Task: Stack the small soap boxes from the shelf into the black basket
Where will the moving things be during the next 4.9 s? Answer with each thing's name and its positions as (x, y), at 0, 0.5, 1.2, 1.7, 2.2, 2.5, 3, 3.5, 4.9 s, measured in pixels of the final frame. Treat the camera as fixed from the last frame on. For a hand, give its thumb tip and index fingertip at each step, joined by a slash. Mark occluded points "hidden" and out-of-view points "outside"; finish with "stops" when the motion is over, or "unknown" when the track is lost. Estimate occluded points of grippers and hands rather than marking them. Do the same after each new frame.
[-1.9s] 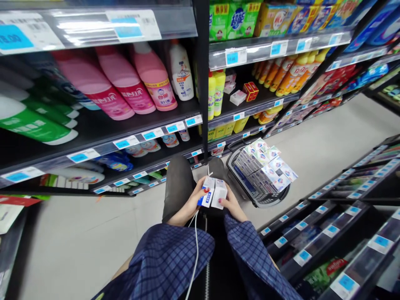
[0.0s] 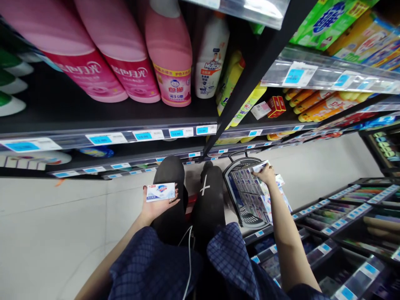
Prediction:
white and blue soap box: (161, 193) (160, 193) (161, 192) (229, 196) (243, 209) (246, 216) (285, 163) (272, 164) (269, 165)
left hand: (145, 184)/(173, 184) (145, 184)/(174, 184) (143, 185)/(171, 183) (231, 215)/(228, 173) (245, 225)/(251, 215) (243, 230)/(246, 204) (177, 197)/(173, 182) stops
right hand: (253, 172)/(266, 165) (251, 172)/(266, 164) (288, 168)/(294, 167) (237, 223)/(230, 182) (246, 229)/(230, 196) (248, 238)/(239, 202) (279, 168)/(288, 164) (267, 170)/(274, 164) (268, 164)/(267, 159)

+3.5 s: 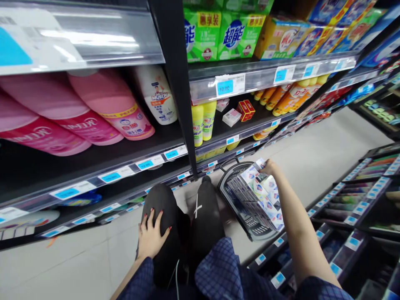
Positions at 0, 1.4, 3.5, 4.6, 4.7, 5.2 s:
pink and white soap box: (231, 118) (231, 118) (231, 118) (235, 151) (246, 189) (281, 229)
right hand: (259, 172)/(265, 163) (257, 165)/(256, 160) unknown

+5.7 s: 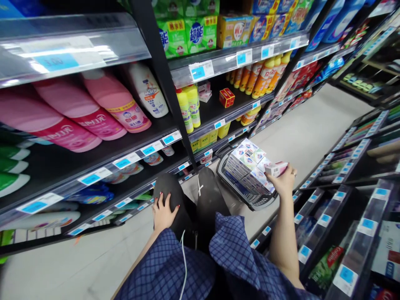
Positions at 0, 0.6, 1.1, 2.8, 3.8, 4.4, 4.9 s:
pink and white soap box: (276, 169) (264, 164) (263, 162) (260, 168) hidden hidden hidden
pink and white soap box: hidden hidden hidden hidden hidden (229, 118) (259, 175)
right hand: (264, 172)/(285, 162) (257, 170)/(269, 157) (256, 168)/(268, 155) (251, 174)/(261, 163) unknown

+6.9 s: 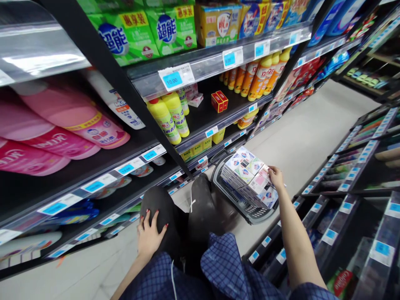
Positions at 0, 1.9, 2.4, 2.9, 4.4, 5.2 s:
pink and white soap box: hidden hidden hidden (205, 122) (245, 224) (275, 196)
right hand: (269, 170)/(266, 168) (200, 109)/(203, 102) unknown

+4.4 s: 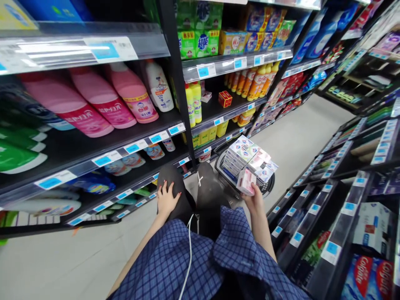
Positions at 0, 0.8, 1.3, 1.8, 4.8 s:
pink and white soap box: (247, 182) (269, 172) (266, 172) stops
pink and white soap box: (206, 97) (206, 97) (206, 97) (206, 97) (297, 155)
right hand: (253, 183)/(251, 181) (266, 178)/(272, 172) (262, 179)/(270, 171) (261, 178)/(268, 170) (295, 151)/(295, 150)

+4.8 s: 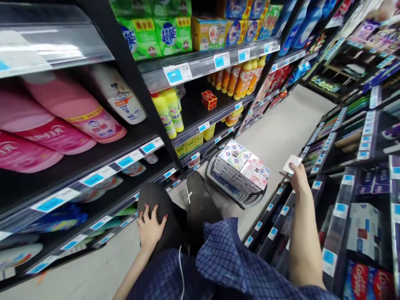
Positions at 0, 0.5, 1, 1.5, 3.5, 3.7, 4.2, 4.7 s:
pink and white soap box: (291, 165) (267, 170) (266, 170) (266, 171) hidden hidden hidden (290, 205)
right hand: (290, 162)/(288, 157) (265, 175)/(270, 164) (267, 170)/(267, 164) (266, 170)/(267, 164) unknown

